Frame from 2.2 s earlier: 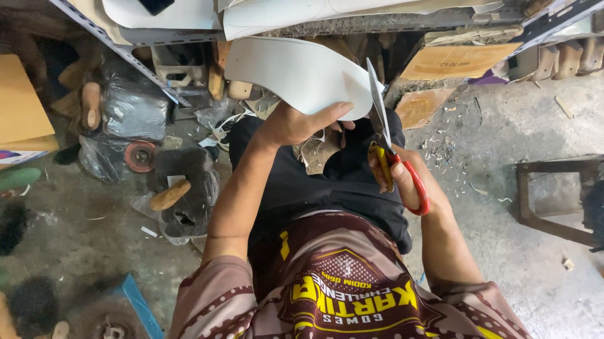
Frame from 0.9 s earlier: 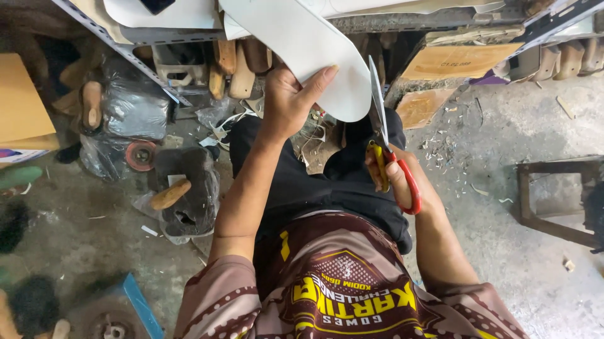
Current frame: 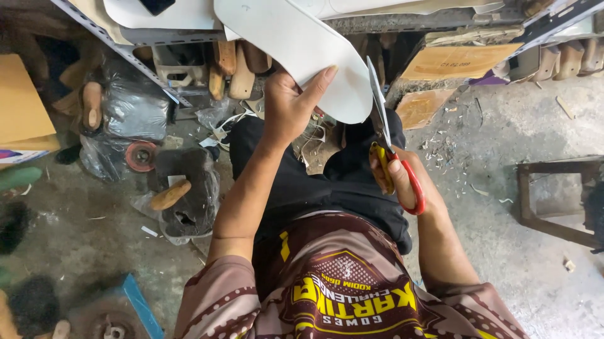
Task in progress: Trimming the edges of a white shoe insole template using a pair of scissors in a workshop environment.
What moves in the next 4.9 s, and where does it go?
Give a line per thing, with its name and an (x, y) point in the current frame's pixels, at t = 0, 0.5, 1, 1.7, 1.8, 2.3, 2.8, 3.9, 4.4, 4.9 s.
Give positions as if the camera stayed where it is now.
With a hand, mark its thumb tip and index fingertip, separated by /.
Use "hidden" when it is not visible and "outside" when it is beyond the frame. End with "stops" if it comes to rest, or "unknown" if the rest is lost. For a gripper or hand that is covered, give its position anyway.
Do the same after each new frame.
red and yellow handled scissors: (387, 145) (388, 146) (390, 146) (382, 148) (382, 149) (384, 150) (376, 150) stops
white rounded insole template: (300, 45) (309, 50) (315, 53) (319, 61) (320, 62) (322, 63) (317, 64) (323, 73) (342, 97) (338, 92)
left hand: (331, 75)/(332, 76) (334, 83)/(330, 92) (341, 87)/(334, 95) (338, 81)/(340, 76) (338, 82)/(340, 78) (338, 81)/(341, 72) (329, 73)/(330, 67) (324, 60)/(326, 50) (346, 81)/(341, 92) (339, 75)/(330, 95)
right hand: (391, 162)/(373, 172) (387, 170)/(370, 172) (392, 163)/(370, 172) (388, 169)/(366, 171) (388, 169)/(365, 171) (388, 166)/(373, 178) (381, 170)/(370, 180) (375, 168)/(365, 180) (380, 166)/(370, 186) (381, 172)/(371, 185)

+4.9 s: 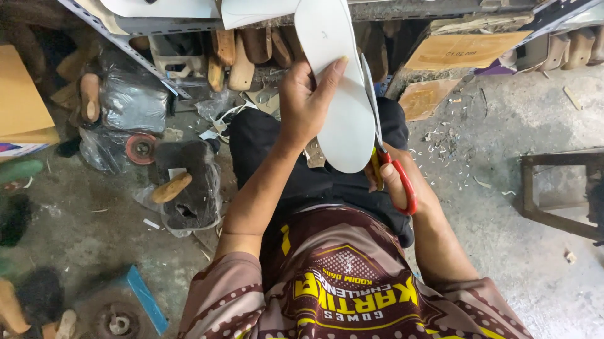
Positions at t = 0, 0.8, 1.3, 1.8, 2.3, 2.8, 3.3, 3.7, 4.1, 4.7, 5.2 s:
white rounded insole template: (340, 83) (350, 94) (350, 95) (346, 94) (354, 104) (355, 104) (353, 104) (354, 118) (347, 123) (333, 138) (324, 138)
left hand: (341, 65)/(332, 86) (354, 78)/(336, 101) (355, 81)/(341, 99) (346, 64)/(340, 82) (357, 73)/(356, 76) (356, 74)/(356, 78) (355, 71)/(359, 59) (361, 80)/(364, 79) (358, 84)/(359, 80) (366, 90)/(350, 109) (363, 90)/(347, 108)
right hand: (384, 166)/(374, 179) (383, 163)/(371, 172) (384, 158)/(379, 174) (378, 160)/(375, 177) (385, 156)/(372, 168) (385, 155)/(376, 170) (383, 155)/(377, 172) (388, 154)/(371, 168) (390, 154)/(368, 164) (390, 161)/(364, 157) (392, 159)/(372, 167)

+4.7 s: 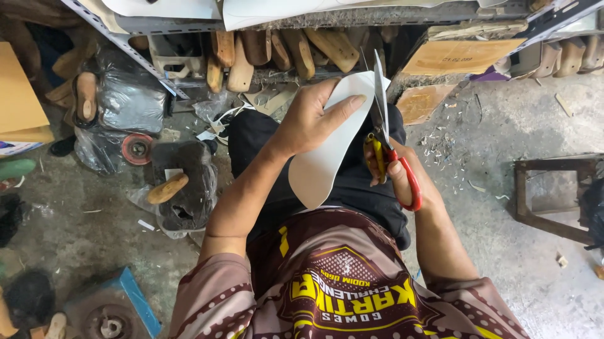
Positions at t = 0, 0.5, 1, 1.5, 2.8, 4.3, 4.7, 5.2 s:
red and yellow handled scissors: (385, 140) (387, 141) (387, 142) (377, 134) (381, 136) (409, 113) (375, 121) (374, 131)
white rounded insole template: (334, 139) (325, 140) (319, 135) (327, 98) (302, 110) (302, 94) (299, 88) (304, 90)
left hand: (368, 93)/(351, 112) (364, 93)/(349, 111) (335, 95)/(338, 121) (372, 115)/(362, 111) (353, 89)/(367, 110) (353, 100)/(354, 124) (346, 78)/(360, 105) (350, 84)/(357, 108)
right hand: (390, 163)/(363, 159) (391, 161)/(371, 169) (391, 163)/(377, 173) (380, 152)/(358, 158) (387, 156)/(359, 162) (385, 127)/(378, 143) (376, 141)/(352, 138) (374, 154)/(353, 147)

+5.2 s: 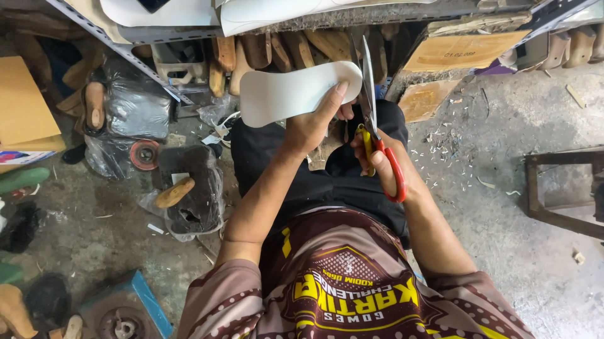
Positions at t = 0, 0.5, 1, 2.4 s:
red and yellow handled scissors: (373, 130) (373, 130) (373, 130) (395, 114)
white rounded insole template: (300, 91) (297, 92) (295, 92) (322, 51)
left hand: (345, 85)/(353, 108) (342, 86)/(351, 104) (342, 84)/(351, 103) (330, 78)/(332, 76)
right hand: (373, 153)/(353, 147) (373, 154)/(357, 148) (372, 153)/(358, 149) (359, 127)/(366, 147)

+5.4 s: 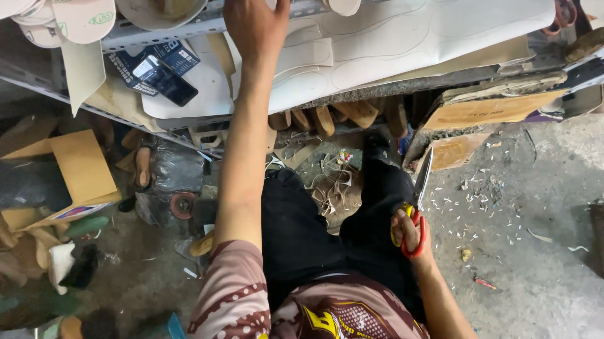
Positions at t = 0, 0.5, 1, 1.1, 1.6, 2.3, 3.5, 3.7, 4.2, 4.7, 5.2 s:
red and yellow handled scissors: (415, 202) (409, 203) (403, 205) (402, 203) (379, 213) (373, 209) (360, 249) (362, 246) (367, 242) (366, 252) (367, 252)
white square-ended insole blank: (294, 55) (294, 55) (288, 62) (284, 61) (317, 179) (317, 197) (286, 180) (288, 184) (294, 189) (286, 191) (282, 191)
left hand: outside (285, 69)/(271, 46) (288, 77)/(267, 47) (285, 77)/(265, 49) (302, 196)/(299, 187) (327, 232)/(325, 228) (325, 198)/(307, 181) (330, 205)/(313, 186) (336, 210)/(322, 191) (327, 208)/(312, 188) (327, 210)/(312, 192)
right hand: (400, 210)/(393, 225) (392, 207)/(387, 224) (386, 208)/(383, 223) (384, 208)/(382, 223) (363, 219)/(359, 227) (352, 219)/(359, 211) (355, 260)/(339, 259) (358, 259)/(342, 255) (367, 264)/(346, 248) (364, 274)/(345, 257) (367, 269)/(347, 262)

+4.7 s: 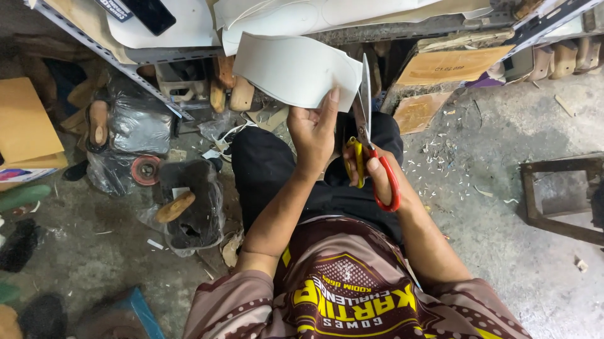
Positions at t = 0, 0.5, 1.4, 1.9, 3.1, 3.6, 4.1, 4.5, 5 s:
red and yellow handled scissors: (367, 143) (367, 144) (373, 142) (374, 145) (372, 156) (370, 156) stops
left hand: (334, 94)/(319, 77) (334, 96)/(318, 80) (341, 105)/(328, 81) (337, 108)/(326, 85) (322, 93)/(322, 86) (319, 93)/(321, 86) (329, 98)/(326, 87) stops
right hand: (368, 158)/(344, 158) (370, 155)/(346, 163) (379, 157)/(351, 159) (378, 158)/(354, 165) (376, 168)/(351, 172) (371, 170)/(357, 179) (369, 170)/(351, 164) (367, 171)/(350, 168) (367, 165)/(355, 175)

